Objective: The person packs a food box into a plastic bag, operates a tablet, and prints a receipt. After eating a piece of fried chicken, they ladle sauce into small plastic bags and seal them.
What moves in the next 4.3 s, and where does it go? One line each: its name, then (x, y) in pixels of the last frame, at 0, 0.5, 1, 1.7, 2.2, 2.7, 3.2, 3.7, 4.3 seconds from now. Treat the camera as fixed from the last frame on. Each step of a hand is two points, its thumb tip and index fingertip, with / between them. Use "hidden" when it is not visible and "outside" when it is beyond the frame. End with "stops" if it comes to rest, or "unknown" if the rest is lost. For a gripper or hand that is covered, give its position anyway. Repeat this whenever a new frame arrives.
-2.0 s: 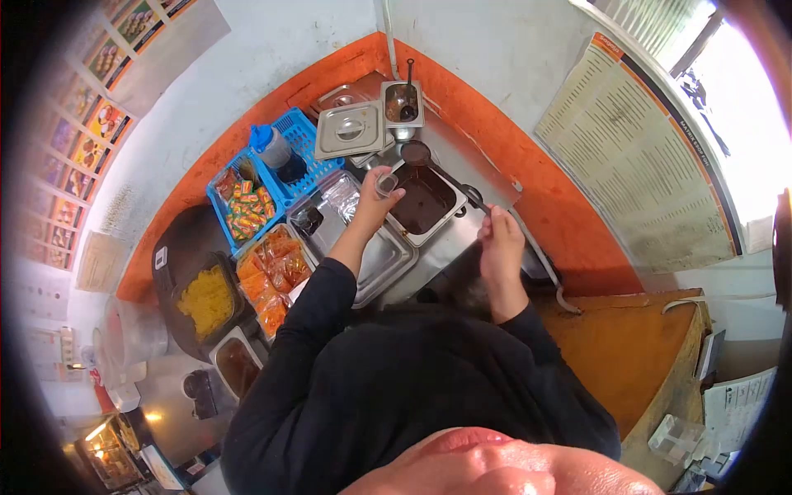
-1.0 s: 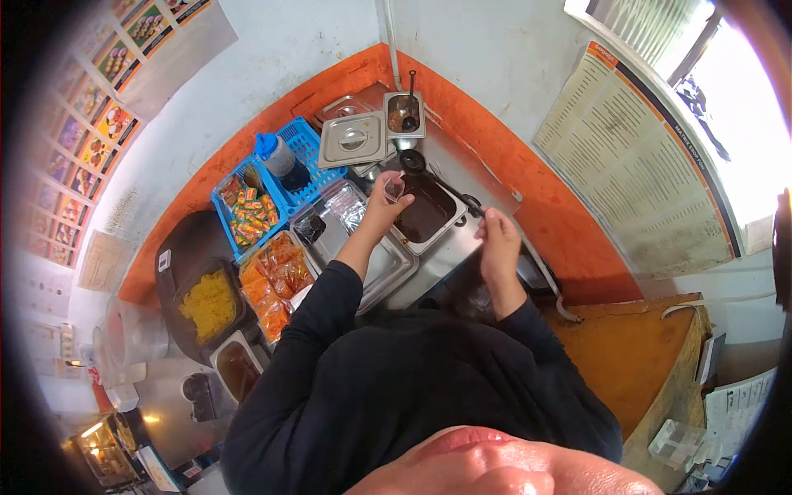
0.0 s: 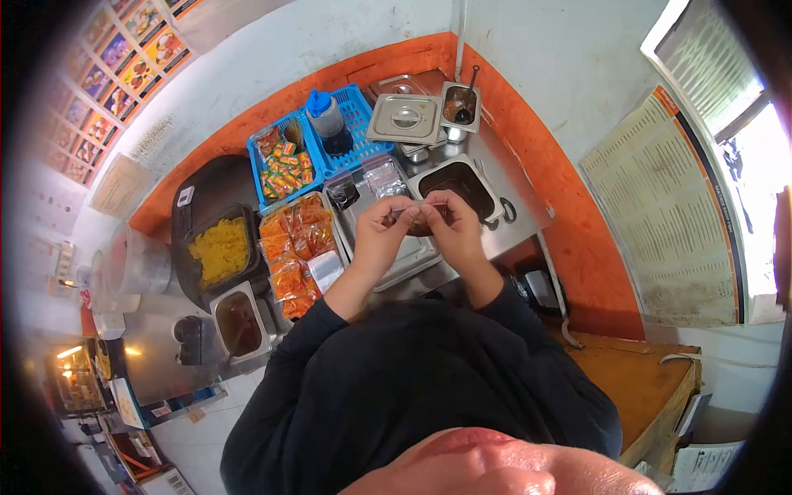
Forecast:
small clear plastic bag: (418, 220) (398, 211) stops
small clear plastic bag: hidden hidden hidden hidden (328, 270) (354, 272) (360, 268) (371, 262) (381, 268)
left hand: (411, 212)/(415, 206) (394, 251)/(392, 248) (395, 199)/(393, 188) (328, 276)/(327, 275) (323, 265)/(316, 269) (356, 269)/(357, 267) (356, 255)/(358, 260) (372, 266)/(367, 269) (380, 266)/(375, 269)
right hand: (425, 208)/(421, 202) (411, 244)/(409, 243) (431, 267)/(427, 251) (393, 273)/(388, 269) (355, 271)/(355, 267) (355, 269)/(362, 265) (357, 271)/(366, 260) (374, 267)/(381, 269) (385, 268)/(392, 268)

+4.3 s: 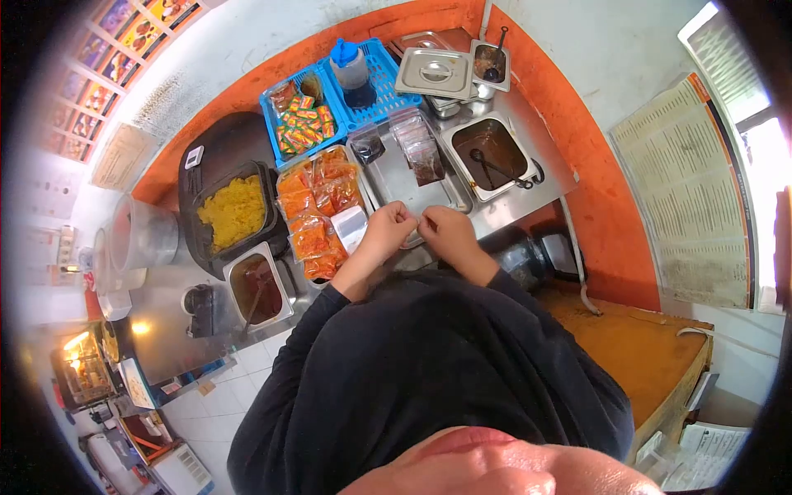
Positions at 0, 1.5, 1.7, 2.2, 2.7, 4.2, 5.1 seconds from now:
black sauce ladle: (496, 168) (496, 168) (496, 168) (496, 168) (496, 168) (489, 171) (528, 142)
small clear plastic bag: (417, 223) (412, 236) (411, 243) (417, 210) (448, 218) (437, 151) (484, 132)
left hand: (415, 221)/(410, 224) (412, 232)/(411, 241) (412, 240)/(413, 250) (412, 223)/(407, 233) (441, 233)/(459, 200) (456, 165)/(432, 131) (504, 144)/(487, 114)
right hand: (422, 222)/(429, 224) (417, 233)/(422, 232) (417, 245)/(421, 243) (428, 224)/(425, 216) (445, 226)/(443, 216) (525, 193)/(515, 192) (580, 179)/(567, 174)

